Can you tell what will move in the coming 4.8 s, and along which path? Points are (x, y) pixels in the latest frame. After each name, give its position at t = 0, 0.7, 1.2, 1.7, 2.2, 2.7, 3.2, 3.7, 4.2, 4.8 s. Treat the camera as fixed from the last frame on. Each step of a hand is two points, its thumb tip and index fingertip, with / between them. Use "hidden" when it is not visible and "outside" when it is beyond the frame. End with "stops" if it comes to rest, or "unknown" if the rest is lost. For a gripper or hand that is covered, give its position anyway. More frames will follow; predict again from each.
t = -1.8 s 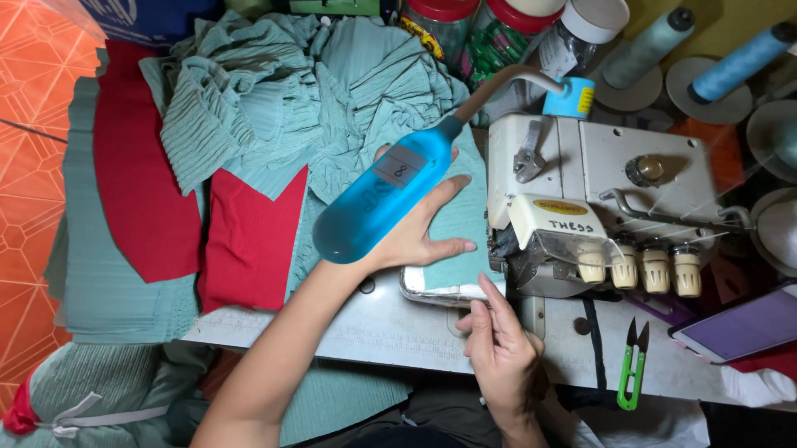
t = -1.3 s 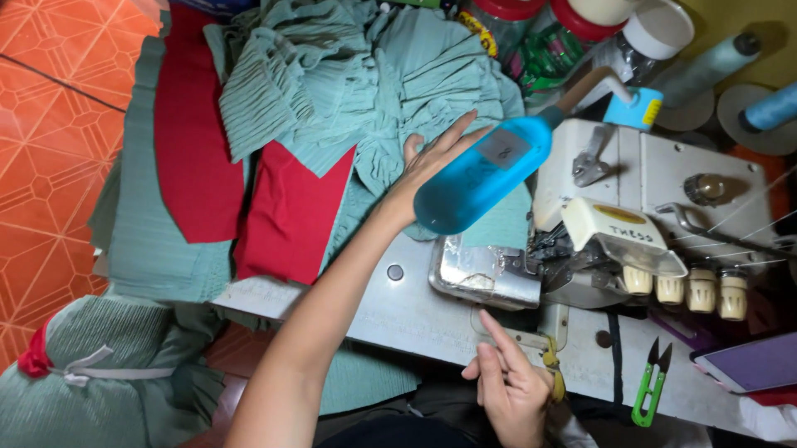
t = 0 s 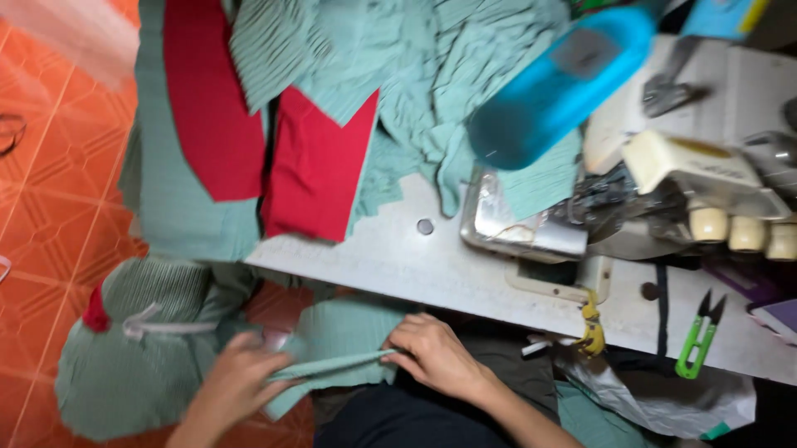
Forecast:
teal pleated fabric strip: (330, 366) (532, 307) (517, 284) (522, 278) (529, 257) (520, 233) (534, 207) (530, 199) (532, 188) (537, 157)
left hand: (305, 384)/(298, 367) (551, 283)/(579, 288) (579, 214)/(554, 212) (586, 197)/(558, 192) (573, 246)/(584, 182) (562, 189)/(574, 112) (547, 136)/(550, 119) (564, 278)/(576, 210) (558, 216)/(571, 136) (538, 123)/(549, 43)
right hand: (378, 359)/(389, 353) (497, 344)/(505, 312) (510, 328)/(500, 311) (515, 320)/(509, 305) (515, 312)/(522, 286) (513, 317)/(548, 288) (513, 313)/(543, 286) (526, 306)/(553, 279) (537, 286)/(561, 259) (550, 256)/(565, 221)

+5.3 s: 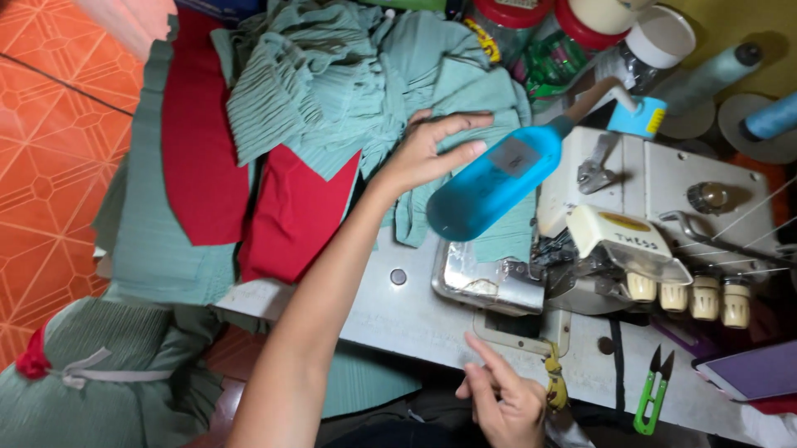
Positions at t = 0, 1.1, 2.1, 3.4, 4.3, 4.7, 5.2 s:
teal pleated fabric strip: hidden (329, 380) (445, 382) (479, 318) (491, 320) (488, 303) (484, 282)
left hand: (478, 151)/(489, 123) (288, 358)/(284, 365) (463, 428)/(479, 426) (522, 376)/(522, 311) (519, 330)/(523, 284) (521, 296)/(528, 237) (519, 239)/(517, 181)
right hand: (471, 369)/(475, 337) (352, 411)/(345, 393) (483, 341)/(469, 316) (477, 355)/(469, 327) (482, 360)/(478, 333) (474, 369)/(481, 339) (471, 374)/(506, 343)

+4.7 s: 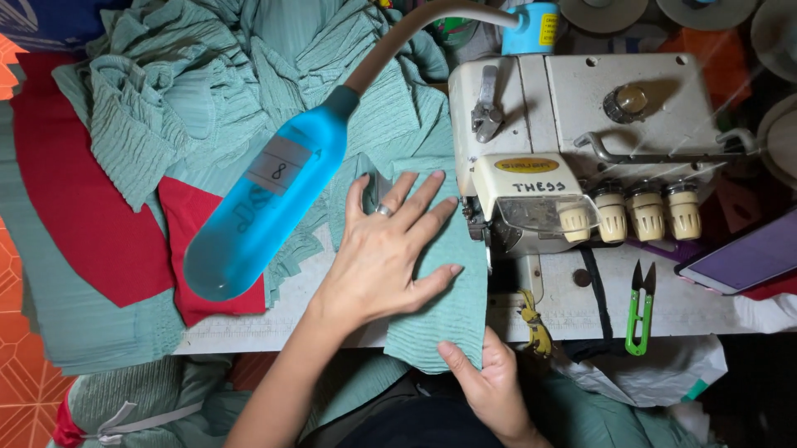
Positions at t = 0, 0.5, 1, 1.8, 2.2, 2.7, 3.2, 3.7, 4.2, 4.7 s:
teal pleated fabric strip: (446, 274) (435, 254) (435, 242) (440, 234) (432, 202) (427, 193) (425, 169) stops
teal pleated fabric strip: hidden hidden hidden hidden hidden hidden hidden (331, 374) (299, 401) (279, 440)
left hand: (458, 268)/(452, 200) (448, 203)/(430, 139) (413, 204)/(417, 184) (454, 278)/(445, 196) (443, 221)/(429, 145) (371, 133)/(391, 95) (355, 168)/(357, 144) (285, 373)/(286, 366) (286, 394)/(286, 396) outside
right hand: (444, 346)/(447, 313) (441, 353)/(471, 311) (449, 348)/(474, 311) (456, 339)/(477, 304) (462, 304)/(466, 272) (449, 283)/(457, 242) (423, 362)/(413, 332) (375, 393)/(359, 372) (300, 428)/(284, 379) (363, 415)/(371, 405)

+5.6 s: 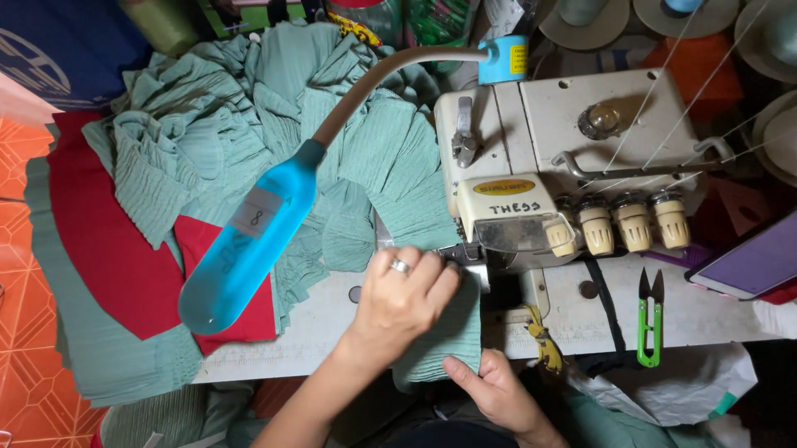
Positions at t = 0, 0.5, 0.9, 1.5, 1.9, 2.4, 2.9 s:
teal pleated fabric strip: (448, 326) (452, 304) (453, 295) (426, 279) (417, 260) (417, 252) (413, 235)
left hand: (445, 262)/(444, 276) (448, 305)/(445, 257) (447, 297)/(448, 240) (437, 224)/(419, 164) (396, 177)/(373, 154) (440, 320)/(435, 257) (436, 265)/(424, 198)
right hand: (445, 362)/(433, 371) (457, 354)/(442, 338) (455, 357)/(446, 337) (449, 367)/(488, 317) (445, 361)/(469, 324) (447, 362)/(468, 326) (449, 348)/(469, 315)

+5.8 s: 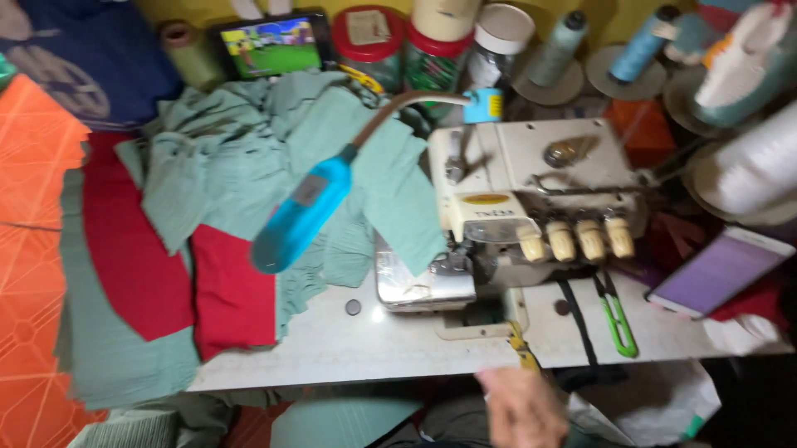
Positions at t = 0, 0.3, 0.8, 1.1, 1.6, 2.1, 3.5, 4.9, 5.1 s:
teal pleated fabric strip: hidden (359, 419) (343, 421) (370, 391) (444, 331) (453, 326) (432, 317) (425, 290) (425, 290)
left hand: outside/(382, 446) (308, 417)/(307, 411) (333, 437)/(338, 434) (407, 442)/(409, 435) (417, 438)/(446, 413) (470, 376)/(464, 319) (439, 269)/(431, 222) outside/(304, 445) outside
right hand: (496, 383)/(481, 372) outside (370, 415)/(356, 418) (367, 378)/(354, 369) (453, 299)/(439, 280) (473, 297)/(445, 289) (433, 412)/(421, 412) (435, 360)/(432, 330) (438, 364)/(439, 329)

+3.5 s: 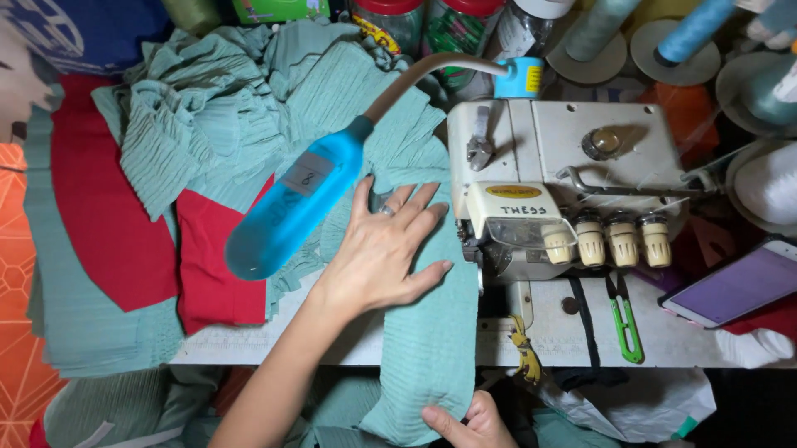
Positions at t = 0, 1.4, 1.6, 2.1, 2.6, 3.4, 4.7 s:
teal pleated fabric strip: (432, 311) (427, 279) (427, 280) (434, 276) (443, 259) (426, 223) (421, 210)
left hand: (446, 265)/(441, 211) outside/(290, 426) outside/(243, 440) (378, 394)/(392, 365) (456, 320)/(449, 261) (438, 236)/(423, 163) (253, 407)/(257, 399)
right hand: (425, 409)/(413, 408) (433, 357)/(432, 324) (436, 363)/(439, 325) (449, 376)/(462, 347) (455, 356)/(467, 326) (463, 308)/(463, 288) outside/(306, 424)

